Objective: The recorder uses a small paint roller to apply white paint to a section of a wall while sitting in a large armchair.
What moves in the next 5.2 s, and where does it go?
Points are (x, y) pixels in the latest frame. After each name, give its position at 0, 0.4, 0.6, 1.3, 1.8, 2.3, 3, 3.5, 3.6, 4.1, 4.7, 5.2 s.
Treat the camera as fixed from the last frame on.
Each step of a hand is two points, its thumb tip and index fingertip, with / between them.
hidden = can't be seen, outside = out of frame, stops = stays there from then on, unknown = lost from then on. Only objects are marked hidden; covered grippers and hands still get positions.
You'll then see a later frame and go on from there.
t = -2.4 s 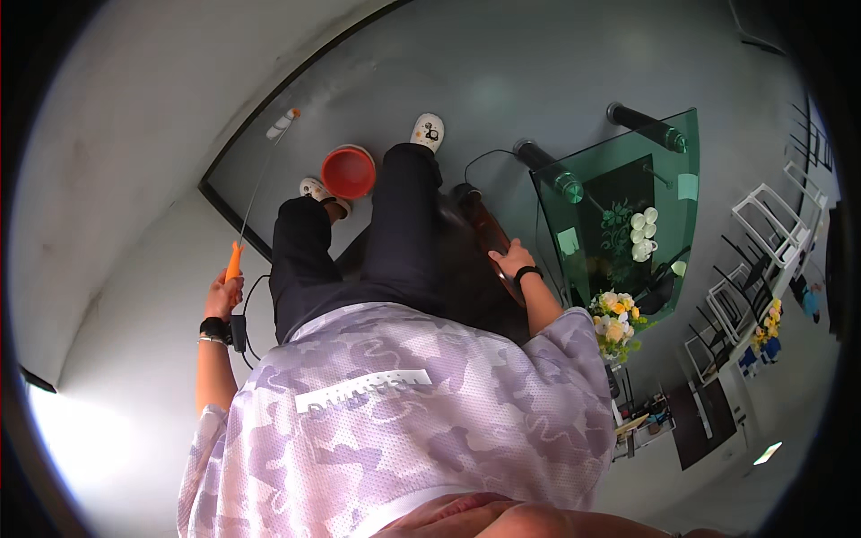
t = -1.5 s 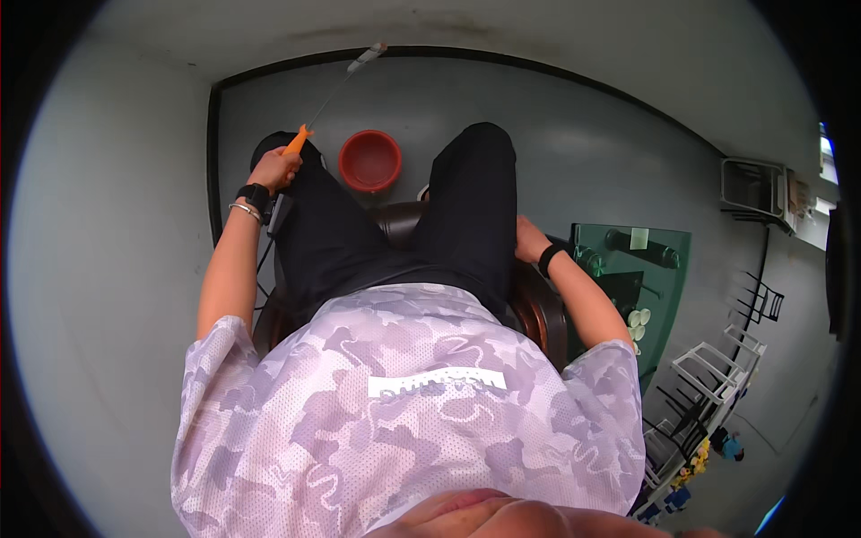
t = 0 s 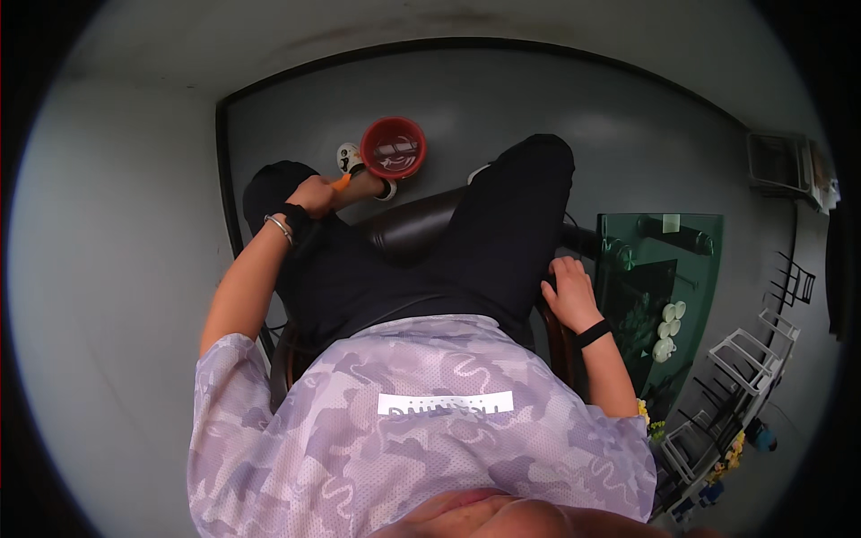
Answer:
small paint roller with orange handle: (363, 165) (380, 127) (378, 135) (379, 118) (387, 113) (494, 39) (471, 32) (554, 21) (502, 14) (480, 74) (446, 67) (468, 103)
left hand: (334, 193)/(336, 196) (354, 159)/(353, 163) (345, 178)/(342, 178) (350, 177)/(347, 179) (360, 166)/(359, 170) (450, 67)/(439, 71) (425, 40)/(412, 46) (521, 15)/(498, 13) (456, 9)/(432, 9) (419, 76)/(405, 83) (407, 52)/(388, 60) (428, 102)/(414, 110)
right hand: (549, 286)/(555, 271) (547, 246)/(555, 229) (450, 178)/(455, 162) (429, 159)/(425, 154) (442, 159)/(438, 156) (445, 152)/(443, 146) (468, 138)/(466, 132) (484, 126)/(477, 123) (478, 125)/(475, 122) (472, 138)/(464, 133) (455, 137)/(447, 133) (434, 133)/(427, 130)

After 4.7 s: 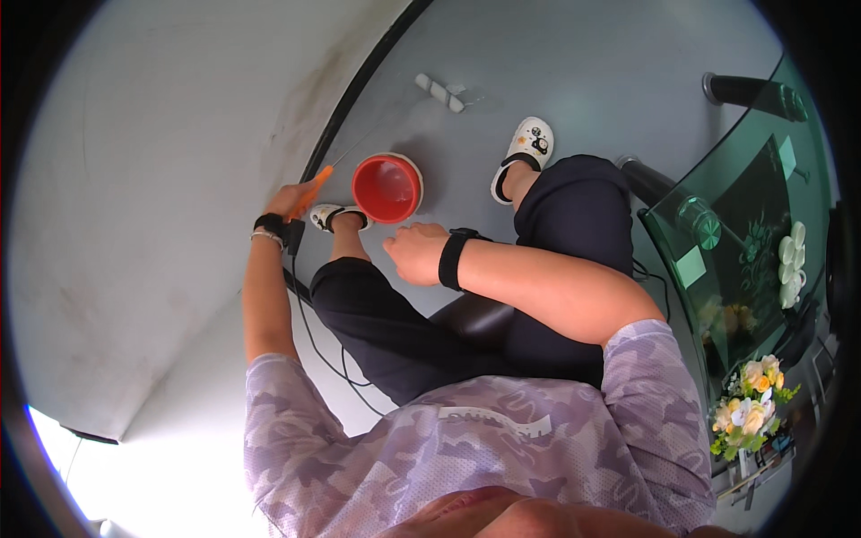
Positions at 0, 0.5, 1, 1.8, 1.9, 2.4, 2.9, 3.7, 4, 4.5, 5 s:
small paint roller with orange handle: (361, 140) (414, 151) (343, 169) (305, 118) (311, 87) (267, 239) (263, 177) (307, 231) (371, 281) (409, 245) (415, 238)
left hand: (317, 179)/(315, 199) (379, 196)/(378, 212) (328, 269)/(327, 272) (286, 180)/(274, 189) (289, 145)/(276, 155) (260, 303)/(250, 313) (254, 252)/(247, 262) (306, 314)/(305, 318) (395, 325)/(386, 316) (341, 302)/(349, 295) (344, 289)/(348, 283)
right hand: (409, 264)/(404, 253) (394, 270)/(389, 260) (376, 286)/(373, 273) (383, 270)/(379, 257) (379, 267)/(376, 252) (376, 275)/(374, 260) (381, 258)/(374, 250) (395, 248)/(399, 236) (379, 324)/(398, 323) (426, 258)/(435, 258) (451, 253)/(458, 253)

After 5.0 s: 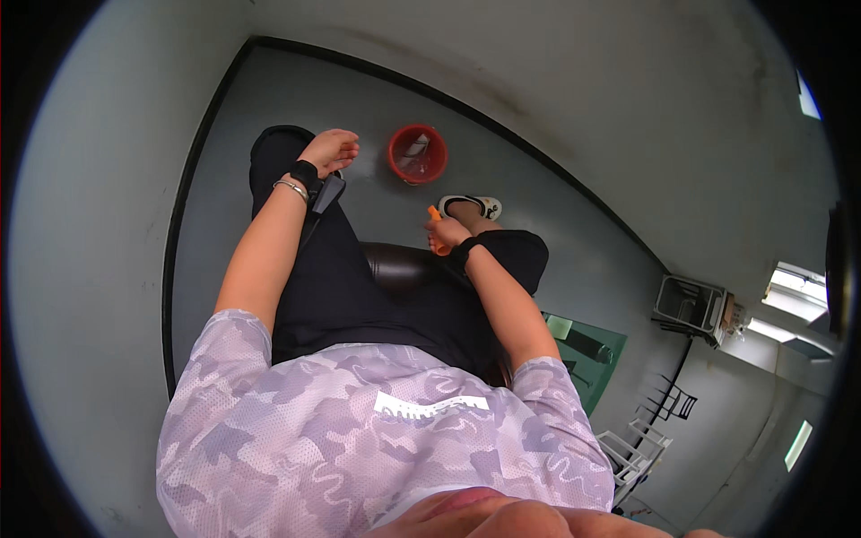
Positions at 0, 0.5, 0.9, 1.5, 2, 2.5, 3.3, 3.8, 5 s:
small paint roller with orange handle: (422, 191) (440, 132) (358, 36) (470, 91) (400, 53) (467, 87) (556, 166) (509, 120) (466, 190)
left hand: (354, 136)/(355, 139) (369, 141)/(373, 143) (367, 143)/(370, 146) (373, 151)/(376, 152) (369, 151)/(371, 150) (373, 153)/(376, 153) (401, 150)/(404, 153) (418, 172)/(416, 176) (412, 202)/(414, 199)
right hand: (424, 225)/(427, 230) (483, 186)/(491, 190) (407, 66)/(425, 67) (517, 130)/(533, 134) (457, 78)/(474, 80) (518, 131)/(533, 134) (585, 208)/(595, 212) (553, 175)/(566, 178) (444, 207)/(444, 217)

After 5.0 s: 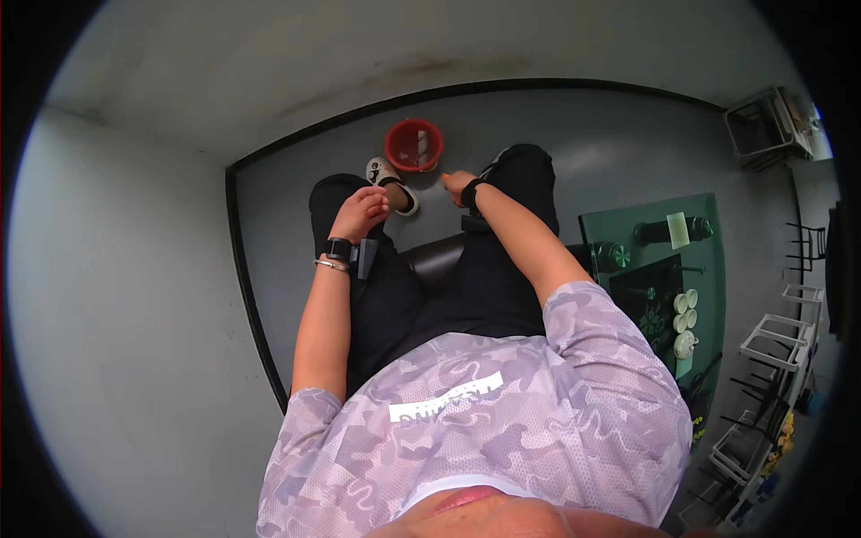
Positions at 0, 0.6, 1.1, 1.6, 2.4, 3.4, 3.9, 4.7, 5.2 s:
small paint roller with orange handle: (433, 161) (409, 176) (396, 168) (386, 165) (506, 34) (521, 42) (527, 57) (444, 61) (521, 33)
left hand: (365, 204)/(369, 200) (405, 194)/(411, 204) (380, 210)/(378, 213) (359, 217)/(360, 222) (465, 67)/(456, 73) (478, 49)/(468, 53) (491, 62)/(481, 65) (399, 82)/(392, 91) (483, 50)/(477, 57)
right hand: (427, 187)/(434, 195) (398, 194)/(400, 211) (417, 179)/(420, 187) (410, 182)/(413, 189) (409, 163)/(407, 174) (439, 154)/(436, 166) stops

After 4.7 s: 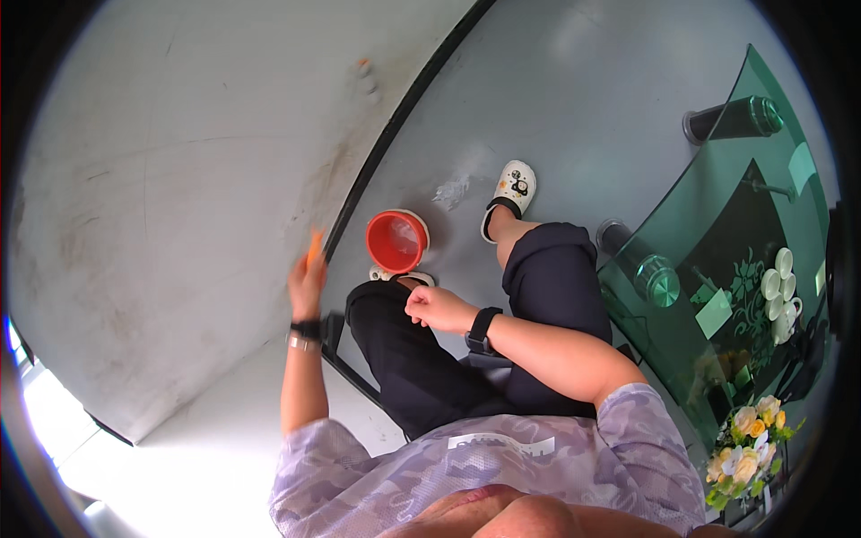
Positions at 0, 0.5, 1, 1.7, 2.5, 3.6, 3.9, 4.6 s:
small paint roller with orange handle: (334, 168) (356, 56) (361, 18) (443, 166) (444, 21) (439, 25) outside (424, 25)
left hand: (319, 252)/(324, 261) (344, 135)/(348, 145) (346, 84)/(353, 99) (429, 277)/(410, 251) (371, 304)/(376, 300) (323, 319)/(330, 300) (318, 318)/(327, 297) (319, 309)/(328, 287)
right hand: (407, 309)/(410, 312) (414, 298)/(419, 300) (413, 294)/(416, 297) (411, 246)/(406, 245) (448, 42)/(443, 72) (448, 43)/(463, 72) (431, 12)/(442, 43) (424, 48)/(434, 79)

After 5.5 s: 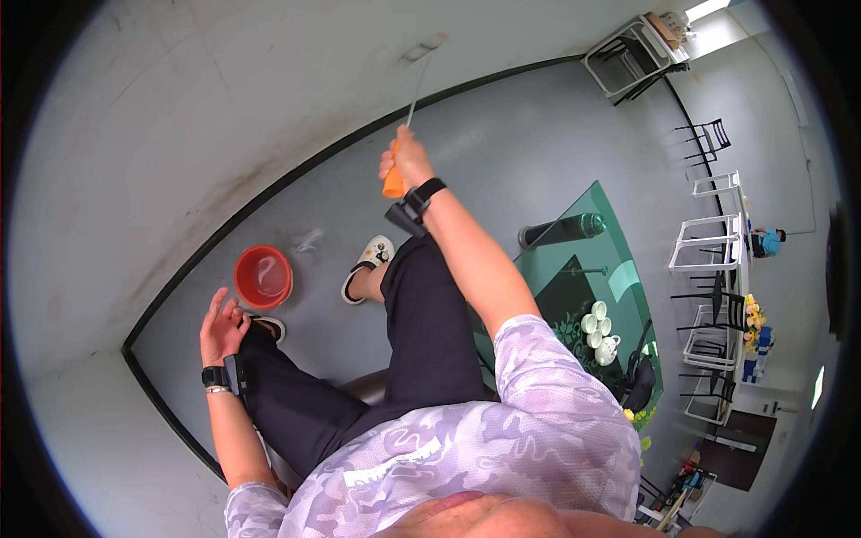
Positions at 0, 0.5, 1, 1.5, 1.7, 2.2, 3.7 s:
small paint roller with orange handle: (410, 114) (400, 124) (381, 140) (374, 144) (419, 118) (424, 115) (392, 137)
right hand: (403, 125)/(394, 149) (395, 134)/(389, 157) (375, 156)/(369, 181) (359, 185)/(358, 200) (401, 152)/(400, 163) (403, 147)/(399, 150) (387, 152)/(400, 154)

